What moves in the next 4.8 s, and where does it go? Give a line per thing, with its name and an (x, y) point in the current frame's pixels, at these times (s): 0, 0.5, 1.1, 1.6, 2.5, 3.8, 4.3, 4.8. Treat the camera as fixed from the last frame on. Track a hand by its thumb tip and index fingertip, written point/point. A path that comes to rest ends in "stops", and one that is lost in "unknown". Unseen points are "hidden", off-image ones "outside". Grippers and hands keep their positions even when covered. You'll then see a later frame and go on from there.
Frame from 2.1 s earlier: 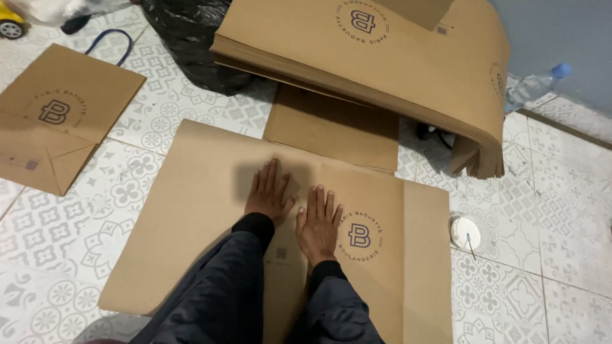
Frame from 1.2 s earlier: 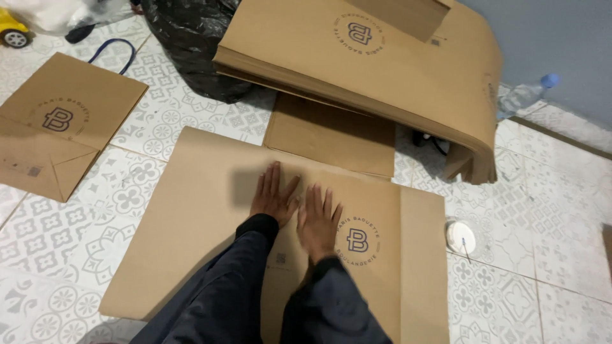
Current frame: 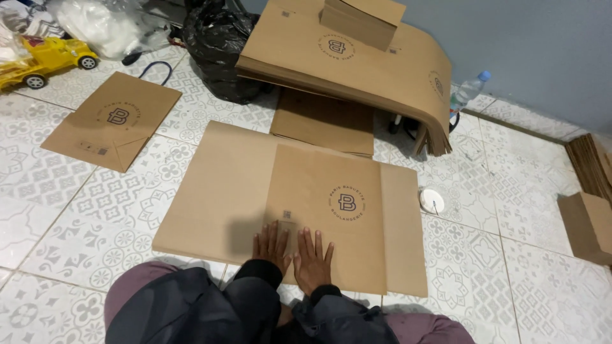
brown paper bag sheet with logo: (325, 214) (325, 213) (323, 211) (327, 214) (327, 202) (323, 126) (327, 123) (327, 123)
left hand: (292, 255)/(287, 229) (300, 268)/(295, 239) (303, 268)/(296, 234) (304, 272)/(297, 234) (266, 252)/(264, 228) (287, 133)/(274, 120) (292, 189)/(282, 170) (301, 262)/(297, 235)
right hand: (296, 254)/(300, 231) (298, 239)/(302, 221) (303, 226)/(306, 206) (315, 288)/(307, 272) (390, 264)/(390, 255) (363, 155)/(373, 144) (384, 206)/(394, 205) (417, 279)/(420, 278)

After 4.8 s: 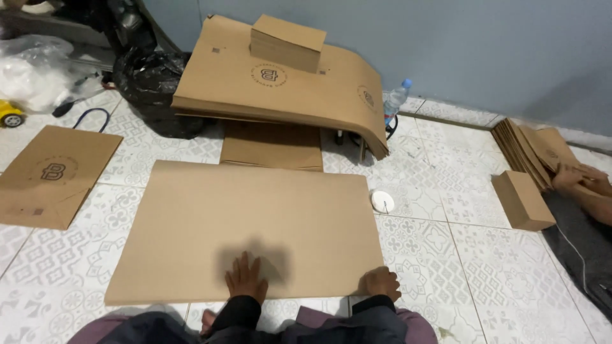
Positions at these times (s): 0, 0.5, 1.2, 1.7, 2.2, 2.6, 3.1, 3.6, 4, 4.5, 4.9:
brown paper bag sheet with logo: (256, 229) (255, 225) (256, 223) (262, 222) (261, 229) (252, 232) (248, 233) stops
left hand: (266, 282)/(258, 256) (265, 281)/(256, 259) (264, 281)/(256, 258) (291, 250)/(287, 247) (255, 251)/(243, 243) (254, 246)/(238, 228) stops
right hand: (374, 276)/(378, 275) (382, 265)/(379, 265) (350, 259)/(350, 255) (284, 274)/(285, 278) (298, 228)/(308, 209) (277, 233)/(288, 213) (272, 234)/(283, 213) stops

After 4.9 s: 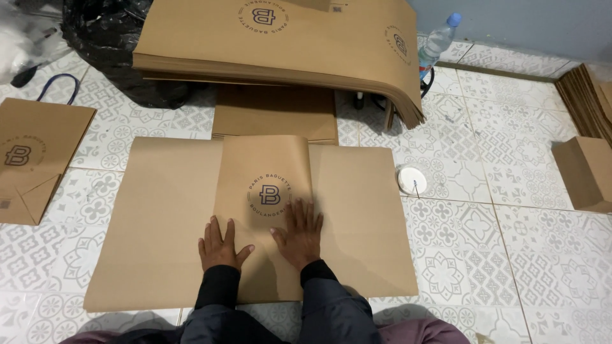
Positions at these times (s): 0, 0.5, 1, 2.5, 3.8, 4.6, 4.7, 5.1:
brown paper bag sheet with logo: (249, 216) (249, 215) (252, 212) (250, 214) (278, 224) (276, 218) stops
left hand: (255, 245)/(231, 221) (256, 247)/(231, 222) (256, 249)/(232, 222) (258, 253)/(233, 223) (277, 225)/(264, 195) stops
right hand: (271, 229)/(287, 204) (288, 200)/(300, 177) (286, 186)/(297, 165) (281, 165)/(297, 146) (297, 176)/(300, 156) (260, 167)/(268, 151) (269, 166)/(280, 152) (303, 168)/(325, 160)

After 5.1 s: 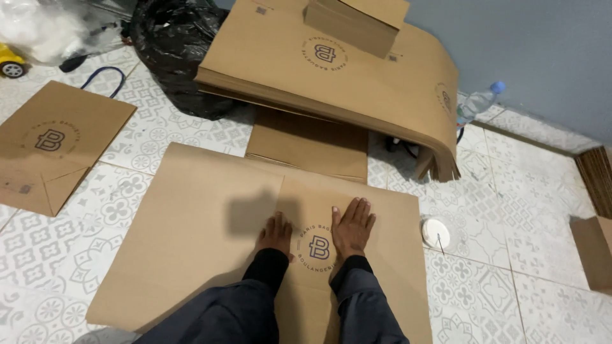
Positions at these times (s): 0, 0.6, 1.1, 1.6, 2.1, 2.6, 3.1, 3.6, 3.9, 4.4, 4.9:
brown paper bag sheet with logo: (300, 254) (300, 257) (300, 253) (296, 261) (289, 265) (289, 248) (290, 252) (297, 255) (293, 259) (283, 263) (283, 263)
left hand: (291, 257)/(287, 223) (293, 258)/(287, 223) (293, 254)/(286, 219) (288, 256)/(284, 221) (270, 307)/(262, 272) (274, 289)/(263, 256) (279, 289)/(264, 256) (281, 292)/(266, 257) (280, 293)/(264, 260) (256, 284)/(239, 250) (178, 260)/(157, 249)
right hand: (335, 207)/(355, 202) (334, 210)/(354, 202) (336, 262)/(356, 241) (333, 291)/(350, 268) (333, 288)/(350, 268) (332, 267)/(348, 247) (344, 341)/(351, 314) outside (347, 331)/(349, 316) (292, 314)/(304, 284) (239, 325)/(250, 291)

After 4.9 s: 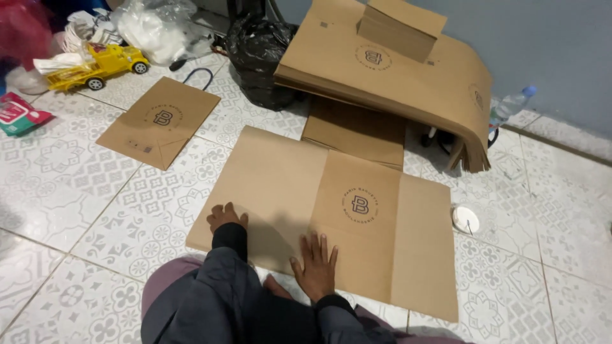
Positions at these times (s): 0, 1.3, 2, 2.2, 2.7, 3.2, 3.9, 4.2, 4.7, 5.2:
brown paper bag sheet with logo: (330, 216) (328, 213) (341, 211) (340, 210) (341, 217) (341, 215) (337, 209) (341, 216) stops
left hand: (245, 214)/(229, 204) (259, 189)/(276, 193) (293, 198)/(290, 187) (303, 206)/(296, 192) (306, 218)/(297, 197) (279, 189)/(280, 185) (281, 192)/(277, 187) (289, 193)/(292, 187) (310, 220)/(304, 200) (311, 219)/(304, 200)
right hand: (293, 259)/(302, 235) (279, 253)/(279, 233) (271, 255)/(282, 227) (274, 256)/(288, 227) (323, 254)/(317, 249) (332, 229)/(329, 215) (284, 241)/(279, 220) (293, 239)/(294, 221) (323, 230)/(332, 215) (324, 229)/(333, 215)

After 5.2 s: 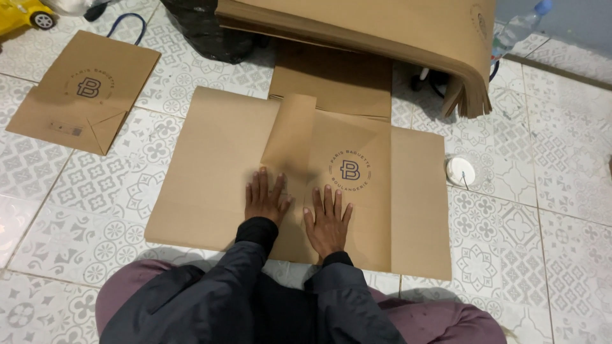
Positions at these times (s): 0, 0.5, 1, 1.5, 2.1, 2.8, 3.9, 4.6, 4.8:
left hand: (291, 197)/(281, 174) (292, 197)/(281, 174) (291, 199)/(281, 176) (282, 197)/(275, 173) (291, 149)/(282, 127) (293, 137)/(284, 113) (295, 130)/(281, 113) (309, 134)/(281, 112) (309, 135)/(286, 108)
right hand: (306, 209)/(316, 190) (306, 207)/(315, 189) (299, 197)/(309, 177) (290, 183)/(294, 163) (292, 181)/(295, 160) (292, 182)/(295, 160) (326, 157)/(341, 143) stops

